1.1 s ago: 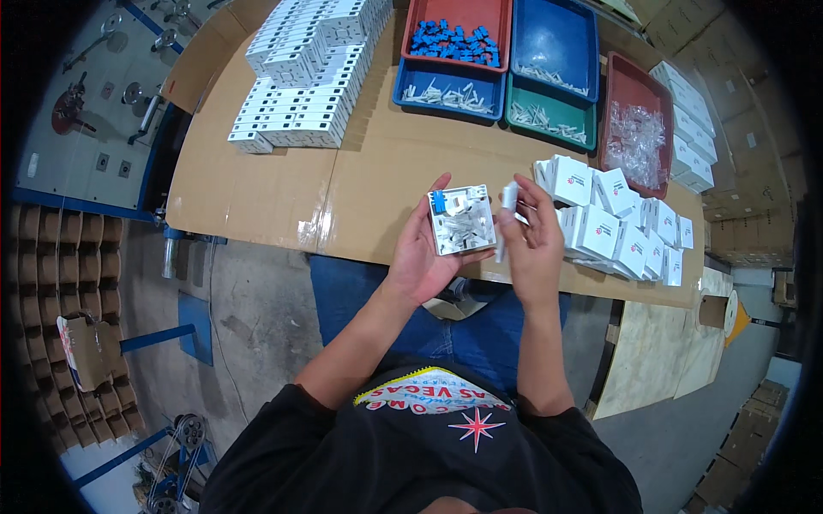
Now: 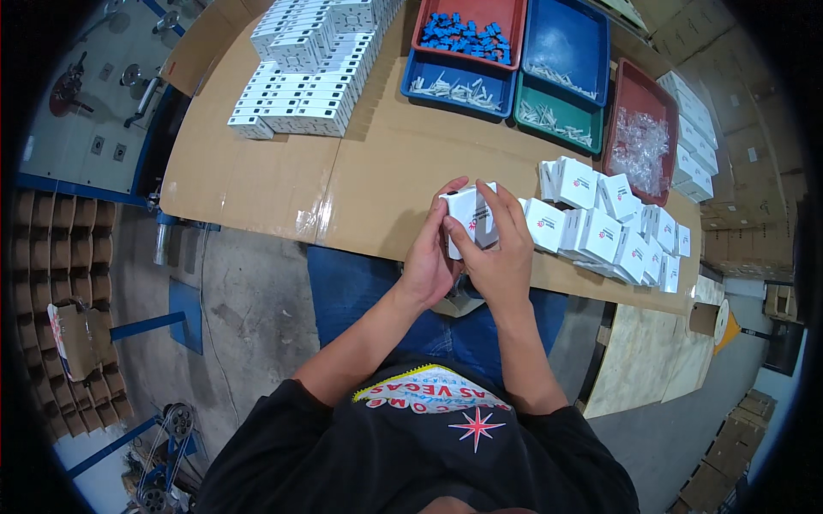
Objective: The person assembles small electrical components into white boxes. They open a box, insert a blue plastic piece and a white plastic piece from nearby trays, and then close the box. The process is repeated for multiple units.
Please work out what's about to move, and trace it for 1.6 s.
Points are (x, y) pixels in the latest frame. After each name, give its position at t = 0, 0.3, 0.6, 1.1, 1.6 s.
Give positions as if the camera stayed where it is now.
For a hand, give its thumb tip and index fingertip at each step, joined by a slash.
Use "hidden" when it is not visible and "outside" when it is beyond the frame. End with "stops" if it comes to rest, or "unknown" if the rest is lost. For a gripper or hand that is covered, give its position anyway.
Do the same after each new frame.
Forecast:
white box base with blue connector: (480, 218) (479, 219) (470, 221) (457, 226) (445, 230)
left hand: (439, 198)/(464, 181) (437, 197)/(463, 180) (447, 205)/(466, 185) (437, 192)/(471, 195) (429, 192)/(476, 204)
right hand: (453, 225)/(482, 185) (444, 231)/(477, 187) (458, 218)/(479, 188) (458, 251)/(472, 193) (464, 257)/(472, 203)

